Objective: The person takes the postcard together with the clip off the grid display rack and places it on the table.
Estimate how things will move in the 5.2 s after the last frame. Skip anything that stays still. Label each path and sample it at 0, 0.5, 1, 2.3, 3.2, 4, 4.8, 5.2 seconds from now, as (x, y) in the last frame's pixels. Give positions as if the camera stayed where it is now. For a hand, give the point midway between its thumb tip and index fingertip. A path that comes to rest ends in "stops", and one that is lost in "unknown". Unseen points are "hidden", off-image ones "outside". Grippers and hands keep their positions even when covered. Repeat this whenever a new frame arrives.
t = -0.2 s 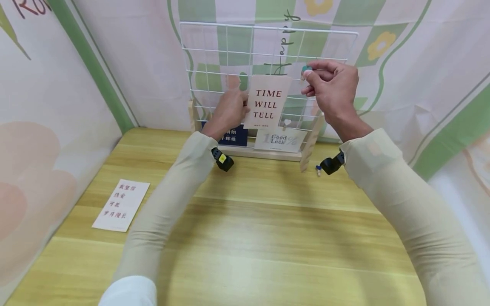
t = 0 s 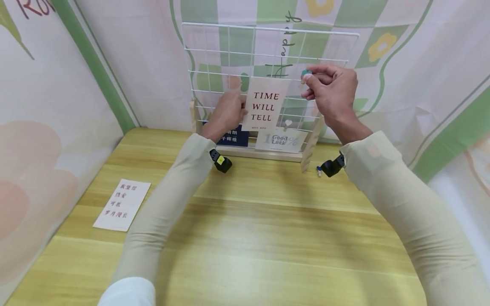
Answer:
white "TIME WILL TELL" postcard: (265, 105) (256, 109) (248, 115) (230, 126) (222, 135) (216, 144) (207, 151) (204, 154)
teal heart clip: (305, 75) (305, 82) (305, 91) (307, 113) (313, 125) (313, 136) (320, 143) (322, 145)
left hand: (260, 108) (250, 114) (242, 120) (225, 130) (217, 140) (211, 148) (202, 156) (199, 159)
right hand: (314, 72) (313, 80) (315, 89) (316, 111) (322, 123) (323, 133) (329, 140) (331, 142)

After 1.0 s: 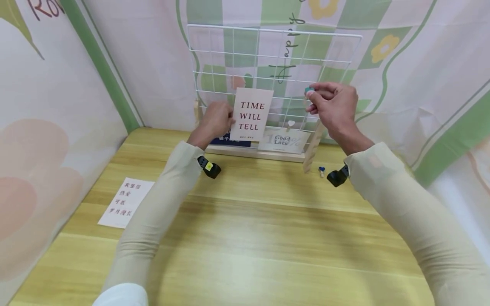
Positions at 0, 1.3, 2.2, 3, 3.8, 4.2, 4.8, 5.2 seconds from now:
white "TIME WILL TELL" postcard: (251, 115) (234, 126) (225, 135) (219, 144) (211, 151) (208, 154) (202, 158) (198, 162)
teal heart clip: (309, 92) (310, 113) (316, 125) (315, 136) (322, 143) (324, 145) (329, 152) (330, 154)
left hand: (245, 120) (228, 130) (220, 139) (214, 147) (206, 156) (203, 159) (197, 164) (193, 168)
right hand: (318, 90) (319, 112) (325, 124) (326, 134) (332, 141) (334, 143) (338, 149) (341, 151)

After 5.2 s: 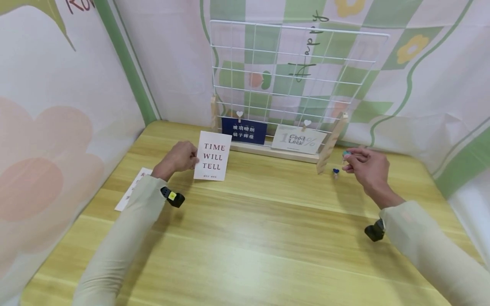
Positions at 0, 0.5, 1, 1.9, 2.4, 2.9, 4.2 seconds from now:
white "TIME WILL TELL" postcard: (213, 156) (208, 160) (206, 165) (202, 171) (201, 172) (199, 174) (195, 179)
teal heart clip: (346, 156) (347, 159) (348, 163) (347, 169) (347, 172) (346, 172) (343, 174)
left hand: (208, 162) (204, 166) (201, 171) (197, 176) (197, 177) (195, 179) (189, 184)
right hand: (358, 153) (358, 157) (359, 160) (357, 168) (357, 170) (357, 171) (353, 171)

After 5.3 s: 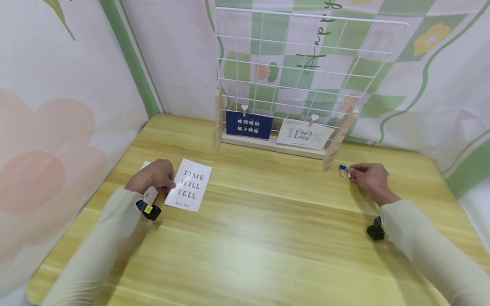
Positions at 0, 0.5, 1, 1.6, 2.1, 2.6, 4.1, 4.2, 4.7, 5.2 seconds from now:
white "TIME WILL TELL" postcard: (189, 184) (183, 188) (180, 191) (179, 192) (181, 198) stops
left hand: (183, 187) (180, 189) (177, 191) (176, 190) (176, 190) (179, 186) (201, 167) (203, 165) (212, 160) (219, 154)
right hand: (360, 169) (360, 169) (360, 168) (361, 169) (362, 169) (367, 168) (334, 156) (331, 155) (318, 151) (306, 142)

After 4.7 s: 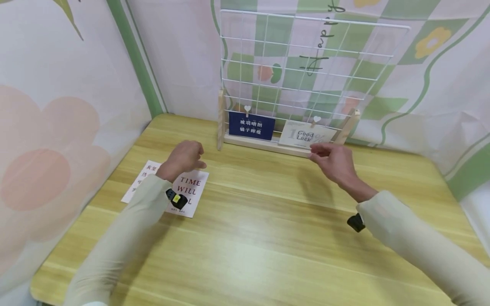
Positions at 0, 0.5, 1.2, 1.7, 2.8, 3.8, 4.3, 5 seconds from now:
left hand: (214, 160) (222, 154) (232, 150) (234, 146) (242, 140) (244, 138) (243, 135) (246, 133)
right hand: (320, 152) (308, 143) (296, 138) (292, 136) (274, 130) (264, 123) (259, 119) (257, 112)

